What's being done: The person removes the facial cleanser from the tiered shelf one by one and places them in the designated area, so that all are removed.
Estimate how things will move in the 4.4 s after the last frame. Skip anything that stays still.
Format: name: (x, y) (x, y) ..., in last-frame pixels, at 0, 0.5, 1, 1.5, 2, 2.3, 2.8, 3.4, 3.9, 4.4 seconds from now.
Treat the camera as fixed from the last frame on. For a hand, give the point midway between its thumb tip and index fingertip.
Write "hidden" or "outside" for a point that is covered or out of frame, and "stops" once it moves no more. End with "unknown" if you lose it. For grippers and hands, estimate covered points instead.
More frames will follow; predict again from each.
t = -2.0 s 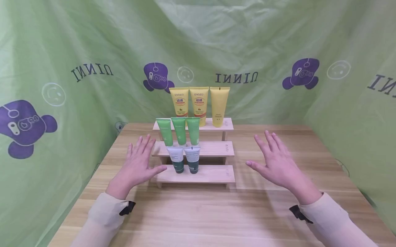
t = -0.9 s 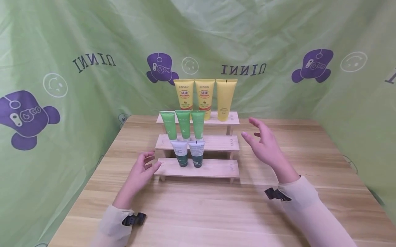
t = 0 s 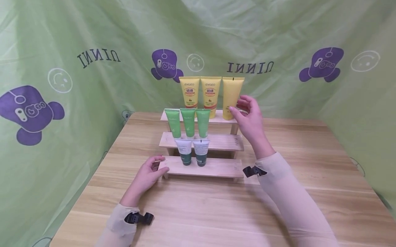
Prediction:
plain yellow cleanser tube: (231, 97) (231, 98) (232, 97) (245, 94) (269, 94) (269, 106) (266, 127) (265, 140) (264, 143) (262, 142)
right hand: (236, 101) (234, 101) (234, 101) (246, 99) (269, 101) (270, 111) (270, 130) (269, 140) (268, 143) (271, 139)

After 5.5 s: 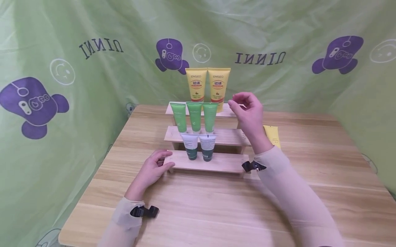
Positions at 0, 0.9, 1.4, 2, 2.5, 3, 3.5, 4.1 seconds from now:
yellow cleanser tube with red label: (218, 89) (218, 88) (218, 89) (219, 88) (227, 87) (252, 86) (275, 94) (291, 113)
right hand: (232, 99) (223, 92) (222, 91) (222, 92) (231, 90) (255, 90) (280, 96) (296, 114)

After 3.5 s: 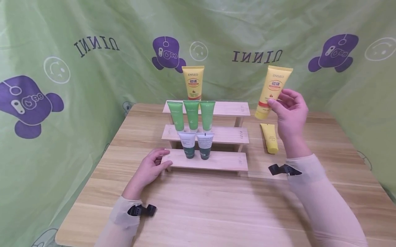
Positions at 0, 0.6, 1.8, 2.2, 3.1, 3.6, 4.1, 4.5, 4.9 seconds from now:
yellow cleanser tube with red label: (272, 92) (288, 111) (285, 135) (285, 139) stops
right hand: (277, 94) (292, 112) (290, 133) (289, 136) (289, 129) (262, 118) (234, 102) (218, 93) (210, 87)

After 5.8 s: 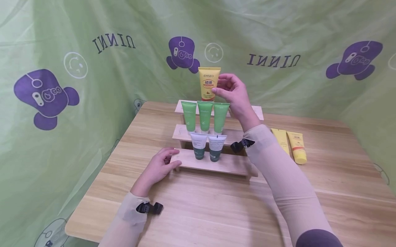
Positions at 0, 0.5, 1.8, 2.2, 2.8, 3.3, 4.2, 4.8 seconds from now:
yellow cleanser tube with red label: (209, 85) (210, 85) (261, 96) (287, 103) (321, 128) (321, 140) (314, 146) (316, 148)
right hand: (215, 83) (215, 84) (268, 92) (296, 101) (329, 124) (327, 133) (316, 138) (319, 140)

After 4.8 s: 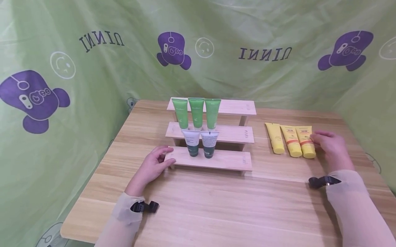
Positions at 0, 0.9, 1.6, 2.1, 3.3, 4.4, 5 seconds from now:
light green cleanser tube: (212, 114) (212, 114) (212, 114) (212, 114) (221, 113) (254, 113) (287, 117)
right hand: (312, 134) (265, 126) (220, 115) (217, 111) (225, 110) (261, 109) (295, 112)

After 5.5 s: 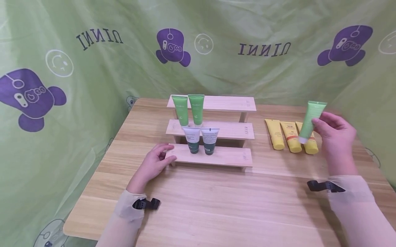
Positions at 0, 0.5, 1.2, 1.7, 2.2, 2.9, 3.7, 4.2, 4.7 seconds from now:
light green cleanser tube: (311, 121) (326, 126) (321, 131) (319, 135) (317, 138) stops
right hand: (319, 117) (336, 119) (327, 122) (323, 126) (325, 130) (307, 120) (231, 119) (208, 111) (202, 106)

